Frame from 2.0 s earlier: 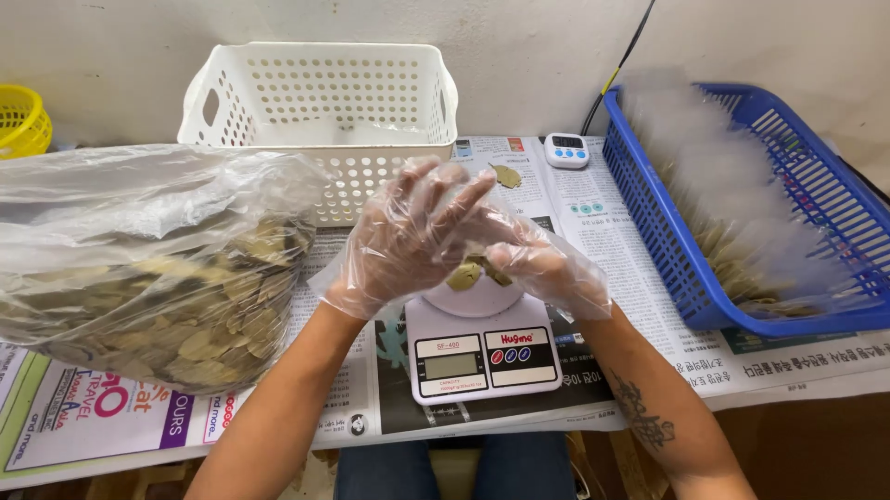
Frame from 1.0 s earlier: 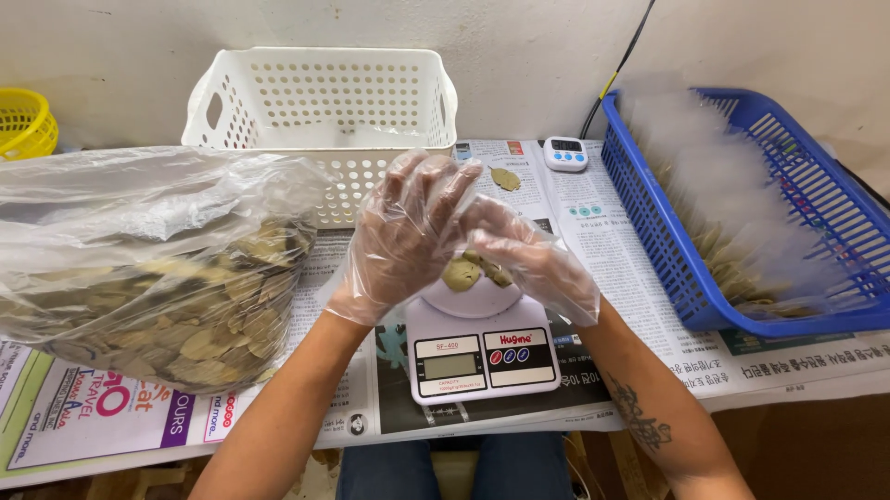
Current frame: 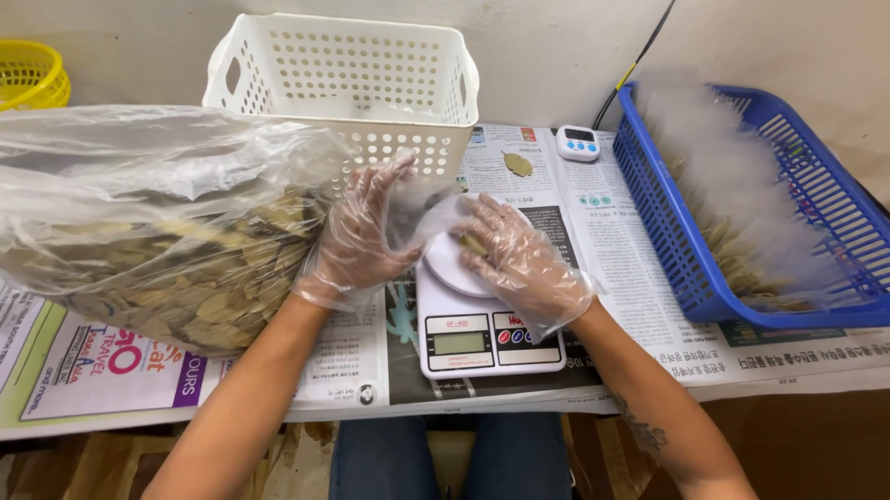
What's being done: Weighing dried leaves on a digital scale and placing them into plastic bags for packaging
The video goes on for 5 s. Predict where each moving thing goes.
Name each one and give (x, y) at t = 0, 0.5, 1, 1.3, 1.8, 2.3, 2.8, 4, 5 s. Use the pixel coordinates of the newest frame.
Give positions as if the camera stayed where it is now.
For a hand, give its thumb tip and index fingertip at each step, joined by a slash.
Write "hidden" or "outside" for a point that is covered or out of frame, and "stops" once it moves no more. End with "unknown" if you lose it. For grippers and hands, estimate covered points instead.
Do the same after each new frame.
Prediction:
handful of dried bay leaves: hidden hidden hidden hidden hidden hidden (185, 174) (180, 191) (297, 90)
large plastic bag of dried leaves: (167, 226) (167, 226) (167, 226) (167, 226) (167, 243) (204, 217) (210, 224) (194, 219) (176, 223)
left hand: (426, 243)/(415, 163) (427, 231)/(402, 148) (425, 236)/(404, 151) (427, 237)/(410, 157) (408, 229)/(368, 165) (375, 261)/(334, 204) (347, 356)/(313, 308) (419, 235)/(391, 210) (434, 219)/(404, 160)
right hand: (461, 261)/(456, 231) (525, 168)/(524, 150) (521, 178)/(523, 186) (475, 213)/(489, 224) (233, 168)/(233, 182) (179, 259)/(134, 177) (223, 185)/(195, 176) (182, 175)/(179, 177) (293, 91)/(285, 60)

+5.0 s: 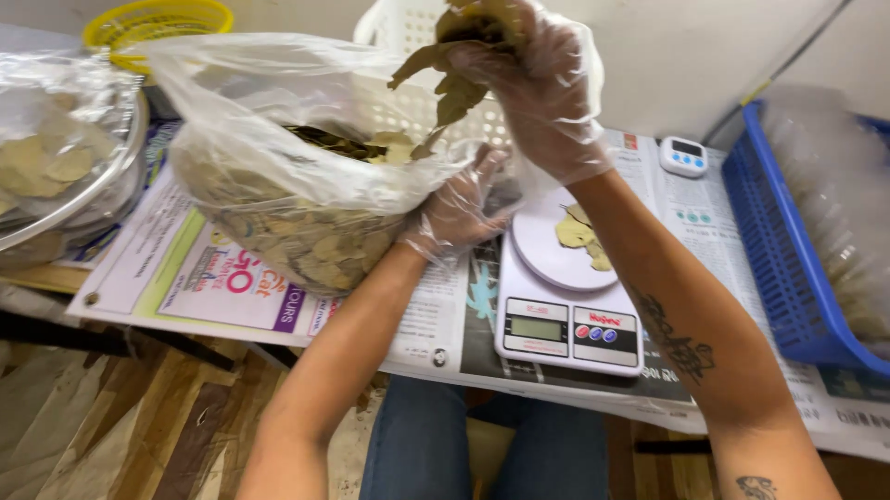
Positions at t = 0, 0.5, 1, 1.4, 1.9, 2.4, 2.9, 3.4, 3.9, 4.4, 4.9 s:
small clear plastic bag: (517, 183) (519, 189) (525, 201) (526, 194) (526, 184) (524, 191) (524, 194) (527, 193) (525, 192) (531, 200) (538, 204)
handful of dried bay leaves: (463, 53) (626, 191) (605, 214) (590, 231) (577, 228) (573, 237) (588, 245) stops
left hand: (521, 207)/(503, 145) (521, 214)/(526, 152) (517, 229)/(533, 160) (521, 227)/(531, 151) (518, 218)/(515, 137) (514, 221)/(522, 142) (515, 225)/(530, 149) (513, 227)/(532, 153) (513, 229)/(530, 155) (525, 236)/(537, 161) (534, 238)/(544, 168)
right hand: (452, 56)/(449, 28) (601, 189)/(608, 164) (579, 216)/(596, 177) (566, 252)/(590, 190) (579, 250)/(576, 202) (552, 231)/(568, 192) (621, 246)/(630, 225) (601, 285)/(619, 269) (600, 227)/(599, 226) (589, 325)/(589, 307) (612, 326)/(619, 318)

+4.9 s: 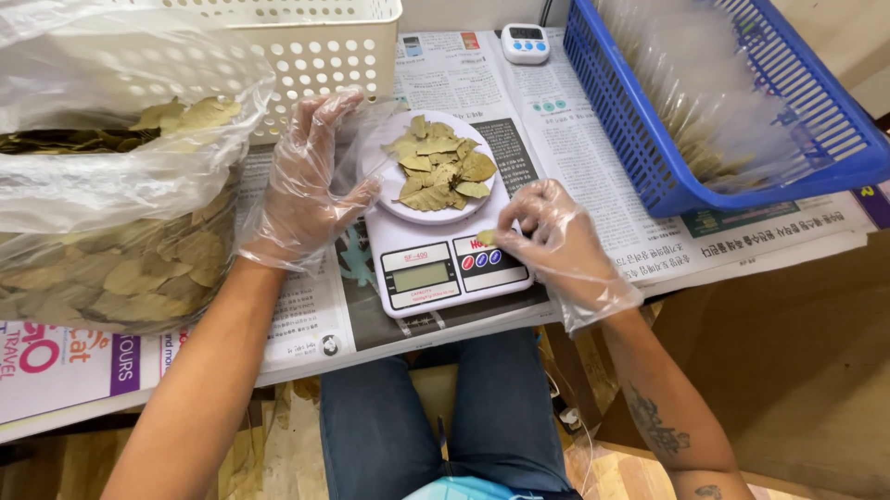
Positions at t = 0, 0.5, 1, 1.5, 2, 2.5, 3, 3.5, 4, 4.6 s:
small clear plastic bag: (370, 136) (362, 133) (363, 133) (368, 139) (348, 103) (357, 90) (346, 97) (369, 112) stops
handful of dried bay leaves: (439, 167) (439, 167) (439, 167) (439, 167) (439, 167) (419, 162) (408, 155) (426, 152) (426, 152) (412, 147)
small dried leaf piece: (488, 237) (472, 140) hidden hidden hidden hidden hidden hidden hidden hidden
left hand: (381, 176)/(359, 90) (375, 165)/(355, 93) (376, 165)/(351, 87) (377, 177)/(357, 84) (368, 137)/(331, 49) (374, 117)/(327, 33) (365, 114)/(317, 32) (374, 145)/(355, 55) (368, 145)/(349, 51) (374, 131)/(336, 52)
right hand: (495, 240)/(500, 229) (464, 139)/(474, 130) (480, 266)/(477, 253) (454, 299)/(465, 271) (474, 247)/(477, 216) (408, 214)/(379, 140) (389, 184)/(376, 130) (471, 57)/(464, 63) (415, 129)/(426, 99) (400, 170)/(408, 110)

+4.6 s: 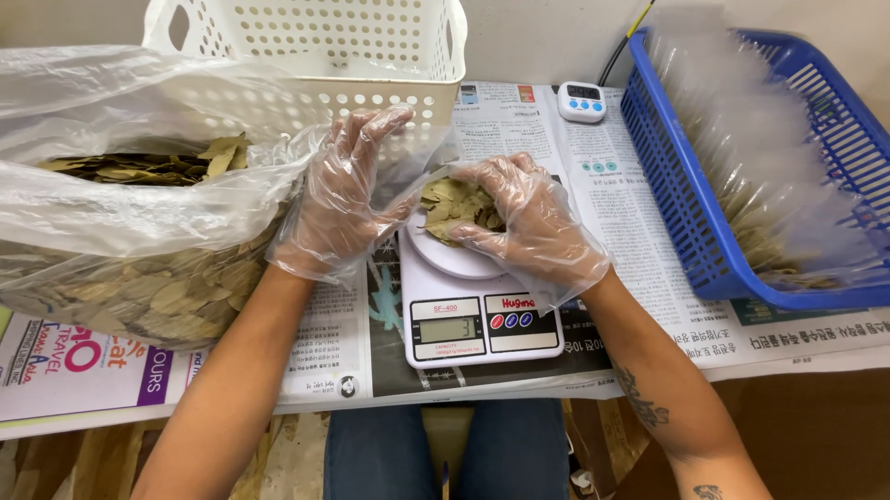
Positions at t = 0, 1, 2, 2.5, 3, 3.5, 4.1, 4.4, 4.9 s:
small clear plastic bag: (417, 160) (417, 149) (423, 158) (420, 150) (420, 152) (418, 160) (434, 171) stops
handful of dried bay leaves: (460, 207) (475, 190) (523, 134) (500, 105) (489, 147) (482, 164) (476, 174) (471, 186) (465, 188)
left hand: (424, 180)/(400, 106) (415, 182)/(399, 94) (436, 198)/(409, 94) (440, 183)/(365, 117) (428, 194)/(379, 101) (437, 192)/(393, 115) (436, 189)/(416, 120) (437, 192)/(426, 119) (424, 207)/(425, 135)
right hand: (445, 226)/(461, 165) (480, 188)/(486, 165) (538, 142)/(552, 110) (506, 104)/(511, 80) (486, 155)/(503, 139) (483, 167)/(497, 149) (466, 185)/(472, 159) (460, 194)/(464, 170) (465, 175)/(472, 153)

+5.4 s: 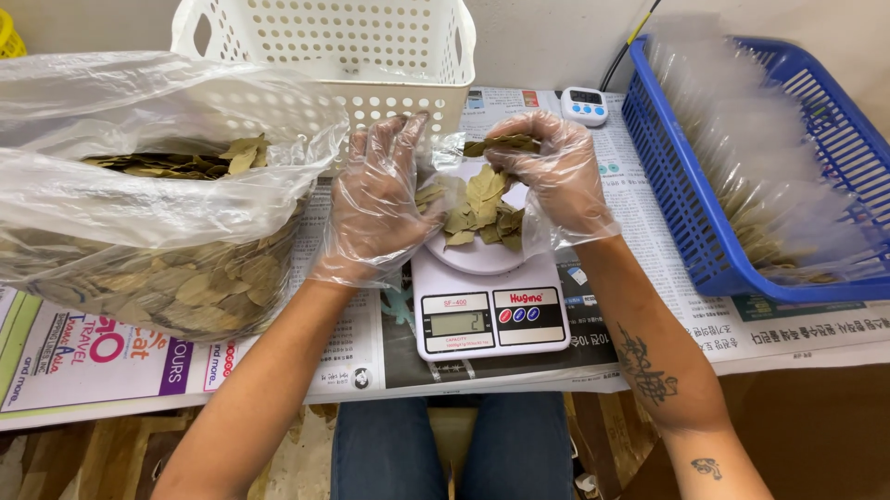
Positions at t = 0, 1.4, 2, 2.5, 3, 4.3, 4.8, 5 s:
small clear plastic bag: (437, 174) (412, 155) (380, 140) (368, 126) (363, 132) (440, 175) stops
handful of dried bay leaves: (484, 187) (483, 212) stops
left hand: (451, 202)/(421, 112) (411, 145)/(393, 89) (389, 139)/(350, 74) (385, 111)/(304, 90) (381, 125)/(295, 100) (470, 198)/(440, 117) stops
right hand: (485, 153)/(493, 132) (570, 232)/(577, 232) (481, 181)/(472, 175) (374, 186)/(367, 193) (437, 168)/(423, 174) (541, 179)/(542, 168) (522, 197)/(515, 182) (517, 188)/(513, 173)

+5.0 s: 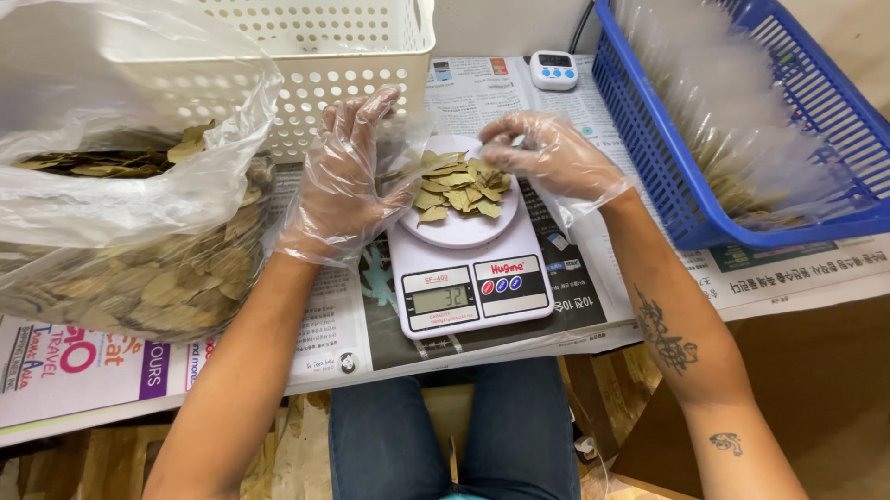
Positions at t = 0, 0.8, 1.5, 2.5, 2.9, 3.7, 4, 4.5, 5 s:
handful of dried bay leaves: (460, 186) (460, 186) (439, 188) (463, 152) (453, 151) (448, 164) (445, 171) (444, 181) (452, 191)
left hand: (430, 174)/(394, 93) (414, 185)/(394, 86) (424, 172)/(373, 80) (430, 175)/(378, 81) (414, 172)/(370, 75) (411, 195)/(390, 87) (414, 190)/(390, 85) (414, 199)/(393, 86) (415, 176)/(372, 72)
right hand: (483, 159)/(479, 144) (487, 159)/(486, 143) (466, 204)/(442, 175) (464, 129)/(467, 116) (447, 133)/(461, 116) (427, 136)/(441, 125) (402, 142)/(424, 134) (425, 143)/(437, 154) (472, 165)/(445, 148)

